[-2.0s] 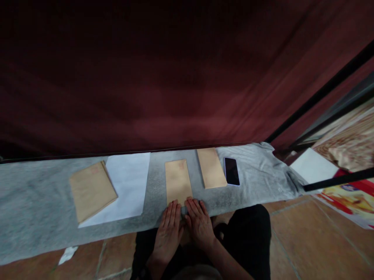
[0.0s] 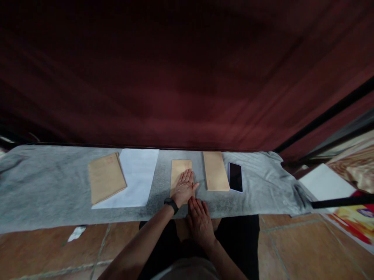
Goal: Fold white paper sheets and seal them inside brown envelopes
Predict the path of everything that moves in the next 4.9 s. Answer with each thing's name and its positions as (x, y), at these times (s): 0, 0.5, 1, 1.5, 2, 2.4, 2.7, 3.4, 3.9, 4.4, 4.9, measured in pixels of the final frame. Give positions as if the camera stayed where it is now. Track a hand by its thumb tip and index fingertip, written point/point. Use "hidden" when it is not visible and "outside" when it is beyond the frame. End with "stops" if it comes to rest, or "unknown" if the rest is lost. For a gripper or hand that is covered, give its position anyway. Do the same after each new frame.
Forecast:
brown envelope: (182, 177) (182, 177) (182, 177) (182, 177) (182, 177) (182, 177) (183, 180) (182, 181) (189, 179) (183, 181) (181, 180)
left hand: (197, 185)/(193, 174) (188, 220)/(189, 203) (181, 222)/(181, 204) (181, 226)/(181, 205) (173, 219)/(181, 205) (175, 216)/(178, 201) (176, 206)/(173, 194) (181, 205)/(178, 204) (189, 203)/(187, 198) (177, 201)/(177, 193) (180, 199)/(182, 189)
right hand: (191, 216)/(189, 201) (192, 216)/(189, 202) (185, 218)/(184, 204) (187, 219)/(184, 206) (188, 219)/(190, 203) (188, 218)/(191, 203) (187, 216)/(190, 202) (189, 209)/(188, 198) (194, 198)/(192, 203) (190, 210)/(187, 205) (185, 217)/(185, 202)

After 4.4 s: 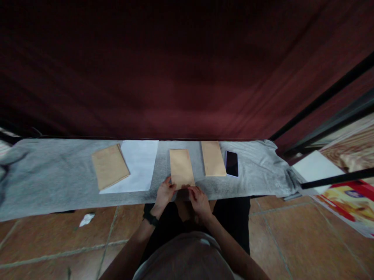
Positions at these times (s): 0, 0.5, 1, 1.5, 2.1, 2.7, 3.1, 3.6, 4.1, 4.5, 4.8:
brown envelope: (182, 167) (180, 167) (180, 167) (180, 167) (180, 167) (180, 167) (180, 167) (180, 167) (178, 159) (179, 168) (180, 165)
left hand: (177, 185)/(176, 178) (180, 183)/(181, 174) (192, 169)/(189, 160) (193, 175)/(191, 166) (188, 199)/(188, 183) unknown
right hand: (189, 192)/(186, 188) (185, 199)/(185, 186) (183, 201)/(185, 186) (184, 201)/(185, 187) (190, 201)/(187, 187) (187, 201)/(186, 188) (193, 199)/(191, 186) (194, 188)/(191, 182) unknown

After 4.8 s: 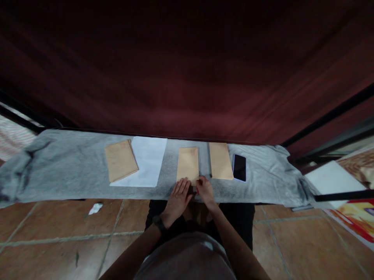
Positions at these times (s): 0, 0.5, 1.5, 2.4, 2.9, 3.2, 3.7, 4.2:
left hand: (190, 195)/(192, 183) (184, 197)/(189, 184) (201, 165)/(198, 156) (195, 188)/(196, 176) (189, 202)/(190, 186) (186, 200)/(189, 186) (185, 200)/(186, 185) (194, 182)/(195, 172)
right hand: (197, 181)/(196, 180) (189, 197)/(189, 185) stops

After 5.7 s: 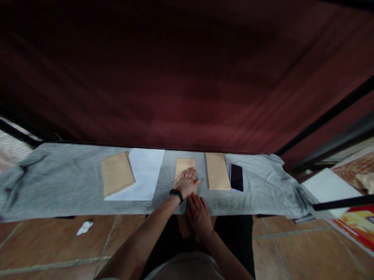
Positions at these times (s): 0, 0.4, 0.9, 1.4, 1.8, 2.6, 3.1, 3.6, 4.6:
left hand: (200, 181)/(196, 171) (196, 192)/(195, 181) (184, 213)/(185, 196) (182, 212)/(183, 197) (177, 204)/(179, 195) (182, 193)/(179, 189) (184, 188)/(185, 186) (187, 196)/(185, 189) (193, 186)/(193, 176)
right hand: (191, 209)/(188, 197) (191, 209)/(189, 199) (194, 208)/(191, 197) (188, 208)/(185, 197) (190, 207)/(190, 196) (189, 203)/(189, 192) (198, 190)/(193, 187) (199, 194)/(198, 194) (189, 208)/(187, 197)

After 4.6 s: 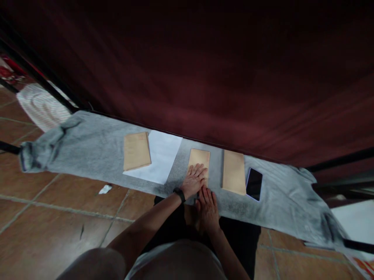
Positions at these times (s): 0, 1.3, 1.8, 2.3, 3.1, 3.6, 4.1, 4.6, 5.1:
left hand: (206, 181)/(207, 171) (195, 210)/(201, 192) (196, 208)/(202, 191) (196, 205)/(199, 190) (200, 186)/(201, 188) (201, 196)/(202, 198) (196, 202)/(204, 191) (209, 179)/(212, 169) (208, 187)/(210, 177)
right hand: (199, 202)/(199, 190) (205, 196)/(206, 187) (206, 189)/(205, 188) (205, 187)/(205, 188) (206, 190)/(209, 184) (210, 190)/(210, 184) (206, 198)/(205, 188) (201, 204)/(201, 192) (201, 204)/(203, 192)

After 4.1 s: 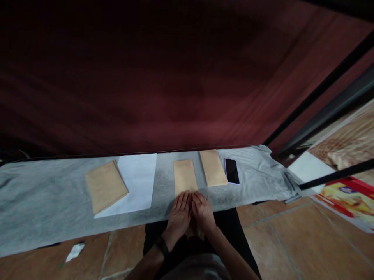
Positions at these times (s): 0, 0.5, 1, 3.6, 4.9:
left hand: (188, 211)/(191, 197) (193, 184)/(193, 174) (194, 192)/(194, 182) unknown
right hand: (195, 203)/(192, 194) (192, 211)/(189, 199) (193, 210)/(191, 199) (194, 208)/(194, 197) (188, 211)/(188, 199)

